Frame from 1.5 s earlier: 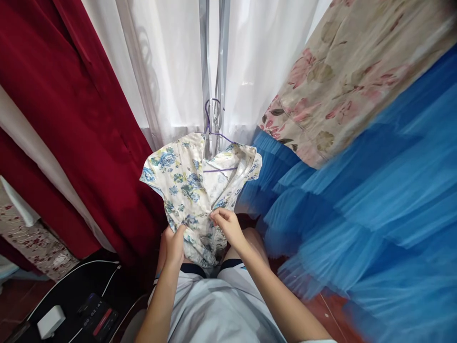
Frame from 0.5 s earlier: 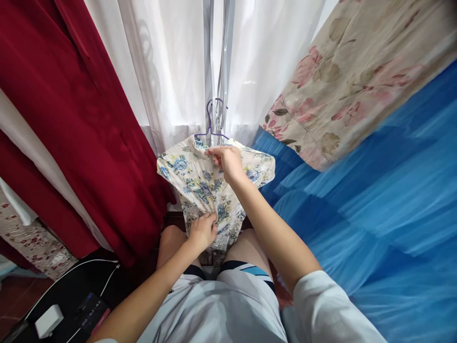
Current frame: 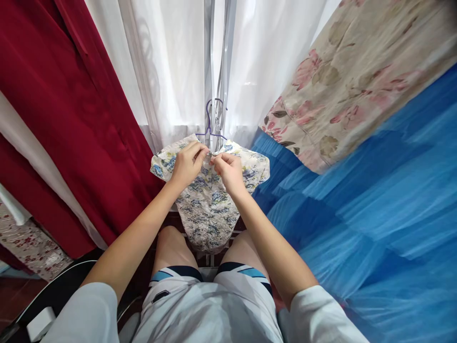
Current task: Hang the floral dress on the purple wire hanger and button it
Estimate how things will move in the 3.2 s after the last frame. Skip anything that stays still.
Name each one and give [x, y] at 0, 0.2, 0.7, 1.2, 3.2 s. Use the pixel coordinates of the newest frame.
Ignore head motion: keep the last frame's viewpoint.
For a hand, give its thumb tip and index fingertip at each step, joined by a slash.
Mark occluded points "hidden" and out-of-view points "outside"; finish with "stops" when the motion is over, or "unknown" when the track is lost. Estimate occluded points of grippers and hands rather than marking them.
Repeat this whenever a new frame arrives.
white dress with blue flowers: [210, 198] [206, 196] [224, 197] [219, 231] [216, 199]
left hand: [212, 151]/[211, 156] [183, 133]/[186, 139] [183, 178]/[183, 184] [235, 189]/[235, 193] [176, 143]/[174, 150]
right hand: [213, 157]/[214, 166] [212, 167]/[214, 175] [242, 187]/[239, 194] [224, 217]/[217, 215] [269, 163]/[250, 169]

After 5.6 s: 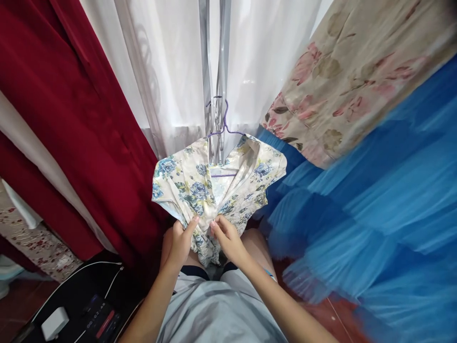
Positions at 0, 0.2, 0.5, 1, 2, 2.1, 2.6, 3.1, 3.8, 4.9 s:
white dress with blue flowers: [213, 200] [212, 201] [222, 196] [215, 191] [228, 182] [231, 184] [243, 196] [240, 238] [217, 217] [224, 199]
purple wire hanger: [224, 149] [224, 149] [224, 149] [224, 149] [224, 149] [224, 149] [224, 149] [224, 149] [224, 149] [229, 139]
right hand: [212, 225]/[212, 232] [223, 220]/[223, 233] [221, 225]/[222, 239] [228, 148]/[225, 157] [237, 190]/[241, 203] [246, 191]/[249, 203] [253, 222]/[256, 225] [238, 218]/[234, 216] [245, 171]/[251, 176] [282, 164]/[276, 163]

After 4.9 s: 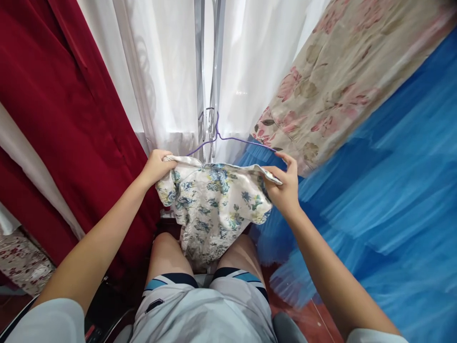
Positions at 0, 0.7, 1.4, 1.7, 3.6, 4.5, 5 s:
white dress with blue flowers: [213, 205] [215, 199] [211, 200] [210, 200] [195, 215] [199, 200] [198, 199]
purple wire hanger: [218, 148] [217, 147] [202, 154] stops
left hand: [175, 166]/[170, 168] [184, 164]/[189, 167] unknown
right hand: [265, 173]/[260, 172] [255, 161]/[255, 158] unknown

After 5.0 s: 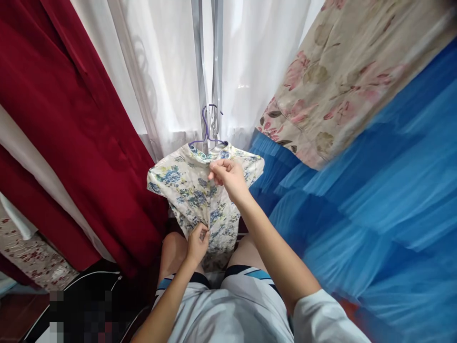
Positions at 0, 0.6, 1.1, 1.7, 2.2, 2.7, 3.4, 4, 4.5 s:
white dress with blue flowers: [206, 198] [211, 198] [214, 191] [229, 228] [235, 245] [234, 193] [220, 187] [216, 196] [217, 197]
left hand: [210, 231]/[210, 233] [212, 163]/[212, 164] [150, 173]/[153, 176] [225, 196]/[228, 201] [235, 214]/[243, 217] [213, 205]/[207, 214] [166, 165]/[169, 171] [167, 148]/[171, 144] [183, 151]/[183, 155]
right hand: [211, 161]/[214, 169] [214, 169]/[219, 175] [217, 199]/[221, 204] [231, 233]/[230, 222] [233, 234]/[230, 227] [249, 149]/[251, 153] [234, 151]/[235, 155] [235, 153]/[232, 158] [275, 159]/[255, 166]

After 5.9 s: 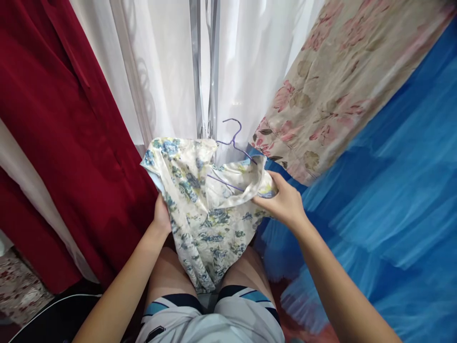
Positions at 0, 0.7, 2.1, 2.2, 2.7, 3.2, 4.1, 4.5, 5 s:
white dress with blue flowers: [207, 210] [207, 221] [217, 208] [217, 206] [210, 206] [213, 211] [232, 216] [244, 237] [233, 263]
purple wire hanger: [230, 162] [214, 169] stops
left hand: [166, 182]/[187, 185] [188, 254]/[189, 242] [215, 249]/[216, 249] [218, 246]/[219, 249] [218, 243]/[222, 244] [217, 169]/[218, 173] [198, 198]/[199, 200] [243, 226]/[243, 230] [214, 276]/[211, 284]
right hand: [253, 195]/[262, 173] [251, 198]/[251, 169] [215, 245]/[217, 259] [215, 234]/[216, 246] [217, 166]/[214, 173] [220, 176]/[219, 186] [257, 217]/[258, 228] [224, 252]/[220, 235] [242, 244]/[240, 240]

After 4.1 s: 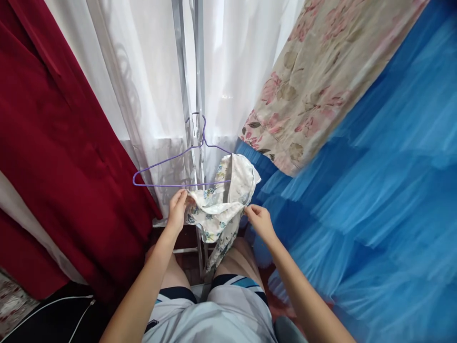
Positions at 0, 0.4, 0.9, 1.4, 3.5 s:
white dress with blue flowers: [223, 210] [233, 229] [223, 254] [207, 230] hidden
left hand: [188, 193]/[189, 195] [232, 219]/[232, 223] [204, 269]/[202, 276] [159, 222]/[159, 227] unknown
right hand: [246, 209]/[248, 219] [215, 245]/[211, 229] [230, 236]/[229, 232] [236, 192]/[240, 194] unknown

